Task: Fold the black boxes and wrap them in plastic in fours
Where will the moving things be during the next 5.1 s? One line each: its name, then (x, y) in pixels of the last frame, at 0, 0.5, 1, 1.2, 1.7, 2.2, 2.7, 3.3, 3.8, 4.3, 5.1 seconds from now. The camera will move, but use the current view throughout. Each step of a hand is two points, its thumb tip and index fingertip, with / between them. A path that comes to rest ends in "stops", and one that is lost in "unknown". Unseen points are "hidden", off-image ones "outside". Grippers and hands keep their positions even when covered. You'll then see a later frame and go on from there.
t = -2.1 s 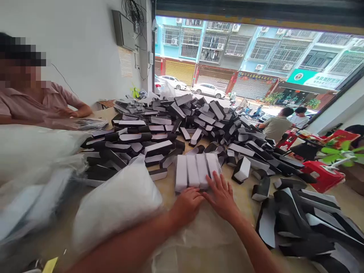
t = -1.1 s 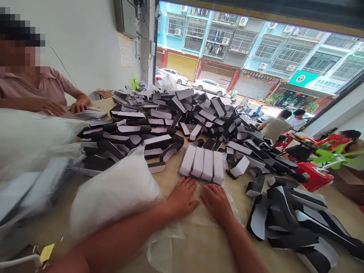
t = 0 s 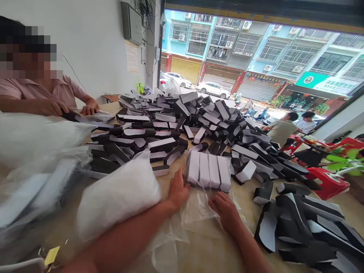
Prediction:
left hand: (187, 184)/(183, 169) (185, 185)/(186, 169) (189, 182)/(189, 171) (196, 188)/(198, 182) (205, 223)/(209, 201) (202, 198)/(205, 194) (184, 181)/(186, 170) (183, 186)/(187, 171) (186, 181)/(187, 174) (187, 181)/(191, 175) (197, 201)/(201, 202)
right hand: (209, 200)/(211, 205) (205, 202)/(197, 191) (206, 202)/(199, 193) (209, 202)/(202, 193) (221, 221)/(216, 201) (221, 212)/(217, 204) (198, 195)/(193, 191) (195, 189)/(190, 190) (228, 199)/(225, 197) (226, 195)/(226, 190) (235, 234)/(232, 227)

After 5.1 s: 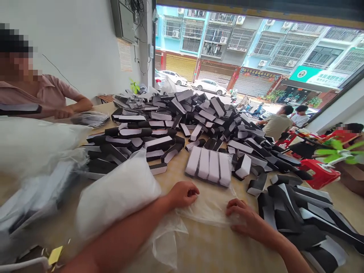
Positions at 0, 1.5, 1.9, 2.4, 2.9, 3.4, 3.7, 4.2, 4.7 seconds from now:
left hand: (195, 196)/(199, 196) (193, 187)/(191, 183) (186, 182)/(189, 174) (183, 173)/(181, 165) (185, 173)/(182, 172) (187, 171)/(185, 174) (185, 170)/(184, 170) (178, 165)/(178, 164) (182, 177)/(182, 175)
right hand: (231, 224)/(229, 219) (240, 192)/(237, 197) (235, 194)/(235, 191) (238, 194)/(236, 193) (238, 197)/(241, 192) (240, 194)/(238, 194) (240, 194)/(237, 194) (239, 192)/(236, 197) (239, 193)/(235, 197)

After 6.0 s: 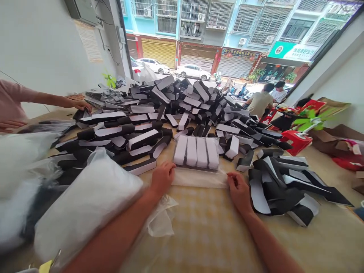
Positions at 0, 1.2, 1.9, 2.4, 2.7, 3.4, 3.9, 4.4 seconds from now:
left hand: (172, 168)/(176, 168) (187, 189)/(194, 179) (180, 186)/(185, 181) (176, 179)/(182, 177) (175, 170)/(178, 169) (170, 167)/(171, 163) (170, 167)/(174, 169) (170, 170)/(177, 171)
right hand: (229, 176)/(228, 176) (213, 187)/(208, 179) (218, 187)/(215, 181) (222, 179)/(219, 179) (221, 180)/(220, 176) (222, 172)/(222, 168) (223, 175)/(223, 173) (221, 174)/(217, 173)

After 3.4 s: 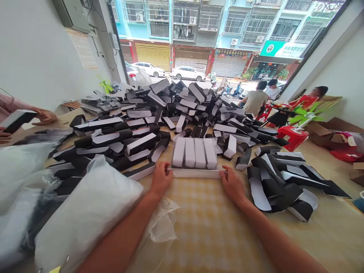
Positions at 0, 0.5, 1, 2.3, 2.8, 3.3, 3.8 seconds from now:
left hand: (170, 170)/(170, 166) (170, 171)/(174, 172) (170, 173)/(176, 174) (178, 171)/(178, 172) (174, 171)/(175, 173) (176, 177)/(181, 177) (184, 180)/(185, 174)
right hand: (221, 172)/(222, 168) (223, 175)/(222, 174) (220, 174)/(217, 173) (215, 173)/(214, 176) (215, 171)/(217, 175) (214, 175)/(210, 175) (196, 188)/(190, 177)

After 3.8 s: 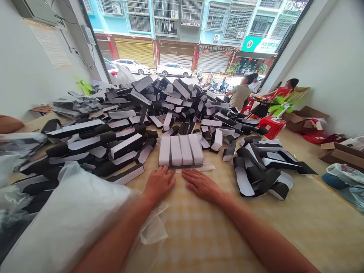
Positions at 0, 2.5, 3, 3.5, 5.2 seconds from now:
left hand: (174, 178)/(175, 171) (175, 181)/(171, 189) (175, 178)/(172, 187) (166, 162)/(172, 174) (171, 158)/(172, 167)

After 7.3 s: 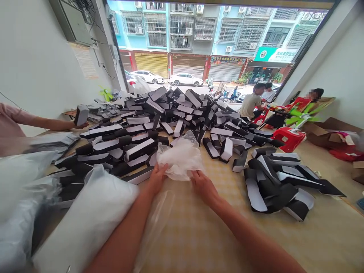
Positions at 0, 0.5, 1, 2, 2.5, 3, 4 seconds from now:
bunch of thin clear plastic bags: (181, 159) (182, 167) (183, 169) (201, 163) hidden hidden hidden
single crumpled clear plastic bag: hidden hidden (241, 187) (247, 179) (247, 179) (191, 198) (186, 173)
left hand: (169, 164)/(166, 158) (168, 163)/(167, 161) (168, 164)/(165, 160) (189, 181)/(175, 188) (223, 220)/(199, 223) (183, 161)/(182, 170) (180, 168)/(179, 166)
right hand: (193, 179)/(188, 175) (188, 197)/(188, 200) (237, 159)/(236, 163) (207, 160)/(209, 155) unknown

